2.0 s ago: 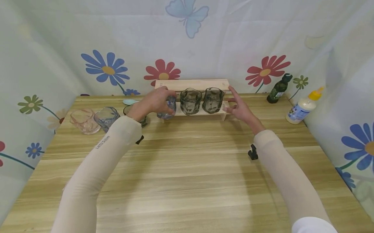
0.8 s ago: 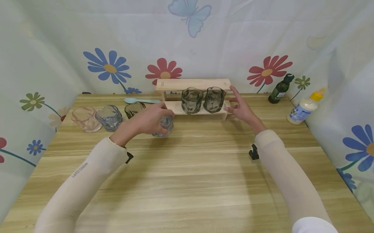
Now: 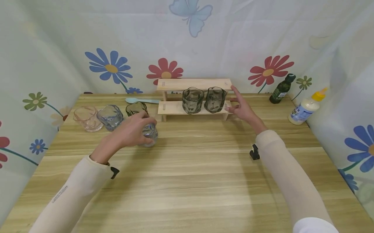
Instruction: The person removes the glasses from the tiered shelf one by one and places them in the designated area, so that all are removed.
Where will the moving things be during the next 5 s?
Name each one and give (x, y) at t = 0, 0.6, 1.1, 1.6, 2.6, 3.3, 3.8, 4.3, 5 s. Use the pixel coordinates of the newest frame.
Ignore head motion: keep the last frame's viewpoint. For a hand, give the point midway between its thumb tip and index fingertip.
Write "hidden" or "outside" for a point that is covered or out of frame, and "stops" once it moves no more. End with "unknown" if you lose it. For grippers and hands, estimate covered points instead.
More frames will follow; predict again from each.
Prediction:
blue faceted glass: (147, 134) (128, 137) (112, 141) (98, 143) (87, 139) (85, 138) (82, 137) stops
left hand: (152, 133) (134, 135) (119, 137) (104, 137) (92, 132) (89, 132) (88, 127) (116, 112) (167, 101)

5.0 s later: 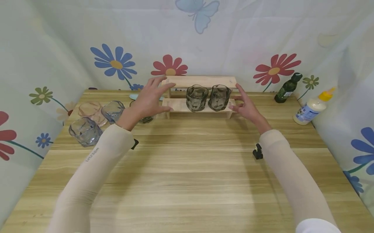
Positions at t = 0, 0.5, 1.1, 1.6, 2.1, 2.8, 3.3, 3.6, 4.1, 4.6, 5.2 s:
smoky green faceted glass: (197, 98) (197, 98) (197, 98) (198, 98) (198, 98) (198, 99) (197, 101) (195, 102) (194, 103) (192, 105) (187, 109)
left hand: (171, 98) (192, 99) (200, 100) (202, 101) (202, 100) (203, 101) (203, 102) (202, 103) (201, 105) (198, 106) (192, 111)

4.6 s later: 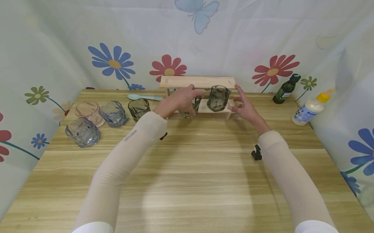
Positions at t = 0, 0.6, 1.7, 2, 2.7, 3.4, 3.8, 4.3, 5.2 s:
smoky green faceted glass: (191, 106) (185, 110) (162, 122) (157, 125) (135, 133) (119, 134) (116, 135) (113, 135) (111, 134)
left hand: (197, 106) (191, 112) (169, 124) (165, 127) (142, 133) (127, 131) (124, 130) (120, 131) (118, 128)

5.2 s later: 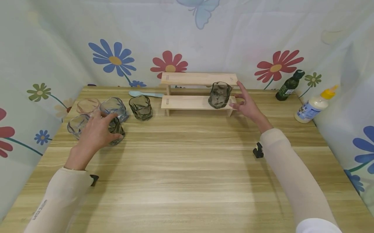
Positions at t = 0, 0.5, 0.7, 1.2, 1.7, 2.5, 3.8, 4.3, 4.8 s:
left hand: (119, 125) (116, 120) (119, 114) (160, 103) (194, 101) (217, 102) (223, 103) (223, 104) (221, 107)

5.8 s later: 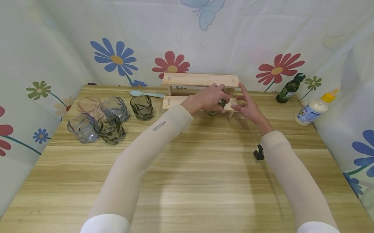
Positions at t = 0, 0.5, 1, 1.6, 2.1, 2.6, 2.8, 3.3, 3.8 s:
smoky green faceted glass: (215, 103) (212, 105) (207, 110) (192, 116) (174, 122) (159, 123) (153, 126) (146, 130) (142, 130)
left hand: (221, 109) (219, 112) (213, 116) (199, 121) (182, 124) (165, 128) (159, 129) (152, 132) (148, 132)

